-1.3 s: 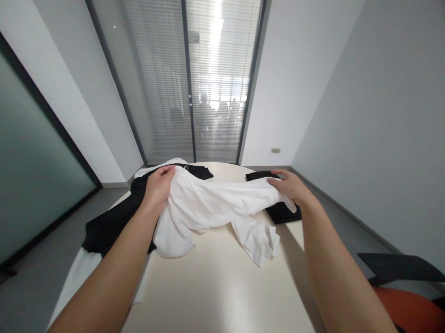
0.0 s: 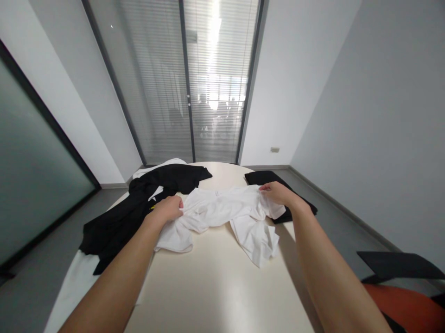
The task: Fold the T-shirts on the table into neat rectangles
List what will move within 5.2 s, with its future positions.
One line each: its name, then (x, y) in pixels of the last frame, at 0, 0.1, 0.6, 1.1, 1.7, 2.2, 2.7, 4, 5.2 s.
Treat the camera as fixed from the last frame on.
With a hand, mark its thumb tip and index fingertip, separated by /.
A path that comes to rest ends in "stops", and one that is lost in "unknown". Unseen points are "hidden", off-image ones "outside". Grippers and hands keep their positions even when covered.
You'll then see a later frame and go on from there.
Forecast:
white T-shirt: (224, 209) (224, 207) (231, 202) (232, 202) (232, 204) (233, 206) (217, 206) (219, 200) (226, 194)
left hand: (179, 213)/(181, 209) (179, 207)/(181, 205) (189, 193)/(188, 188) (207, 202)/(205, 197) (202, 196)/(197, 189) (226, 213)/(226, 211) (190, 185)/(186, 184) (181, 196)/(181, 202) (179, 189)/(181, 187)
right hand: (264, 192)/(260, 191) (263, 190)/(259, 185) (259, 189)/(261, 175) (245, 204)/(249, 205) (249, 189)/(253, 181) (242, 220)/(237, 210) (255, 193)/(253, 190) (261, 191)/(255, 188) (283, 163)/(281, 163)

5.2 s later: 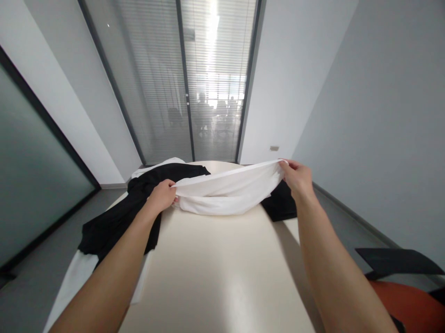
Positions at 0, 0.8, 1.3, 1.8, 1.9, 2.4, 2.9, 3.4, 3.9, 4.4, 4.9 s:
white T-shirt: (224, 192) (228, 194) (226, 192) (224, 188) (223, 189) (223, 223) (219, 238) (219, 238) (219, 236) (216, 235) (216, 237)
left hand: (177, 188)/(179, 186) (192, 202)/(191, 195) (178, 182)/(178, 179) (162, 163)/(158, 161) (154, 162)/(150, 160) (176, 218)/(177, 217) (171, 272)/(173, 266) (201, 306)/(206, 283) (207, 262)/(204, 262) (200, 232)/(198, 233) (195, 226)/(194, 229)
right hand: (281, 161)/(279, 161) (301, 157)/(299, 159) (288, 160)/(286, 162) unknown

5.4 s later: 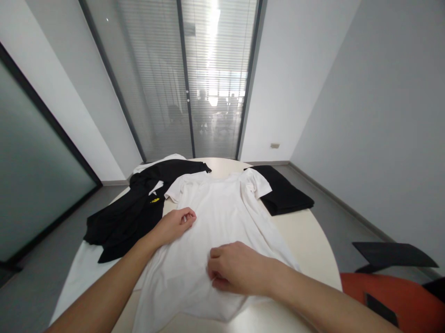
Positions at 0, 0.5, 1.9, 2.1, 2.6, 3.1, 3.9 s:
left hand: (196, 218)/(195, 221) (191, 215)/(192, 214) (170, 190)/(169, 189) (169, 186)/(166, 185) (177, 180)/(182, 181) (174, 169)/(180, 167) (192, 173)/(191, 172)
right hand: (217, 288)/(213, 281) (213, 313)/(198, 306) (242, 232)/(233, 216) (247, 183)/(249, 181) (258, 168)/(256, 168) (261, 166)/(255, 162) (252, 168)/(253, 169)

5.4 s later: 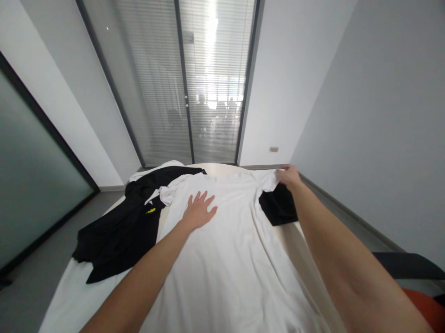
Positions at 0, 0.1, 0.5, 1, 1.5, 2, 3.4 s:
left hand: (216, 208)/(214, 197) (215, 208)/(213, 197) (215, 208)/(213, 197) (216, 209)/(215, 197) (215, 207)/(213, 196) (165, 187)/(163, 186) (172, 174)/(168, 173)

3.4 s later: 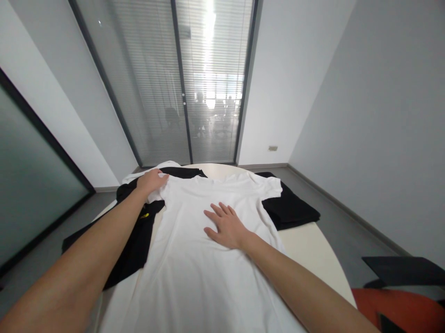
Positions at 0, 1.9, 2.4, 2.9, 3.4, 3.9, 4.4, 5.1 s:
white T-shirt: (213, 240) hidden (212, 244) (212, 244) (212, 252) (215, 259) stops

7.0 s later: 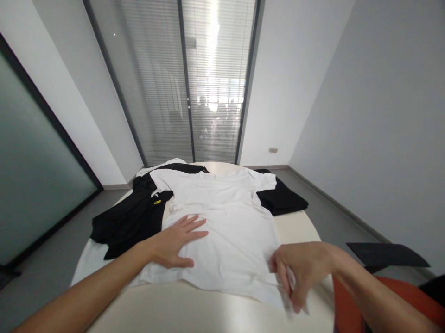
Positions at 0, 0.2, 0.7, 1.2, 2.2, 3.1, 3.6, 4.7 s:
left hand: (192, 268)/(208, 234) (187, 294)/(212, 248) (189, 284)/(207, 245) outside/(213, 270) (196, 285)/(210, 241) (222, 212)/(218, 199) (224, 215)/(221, 199) (225, 214)/(222, 200)

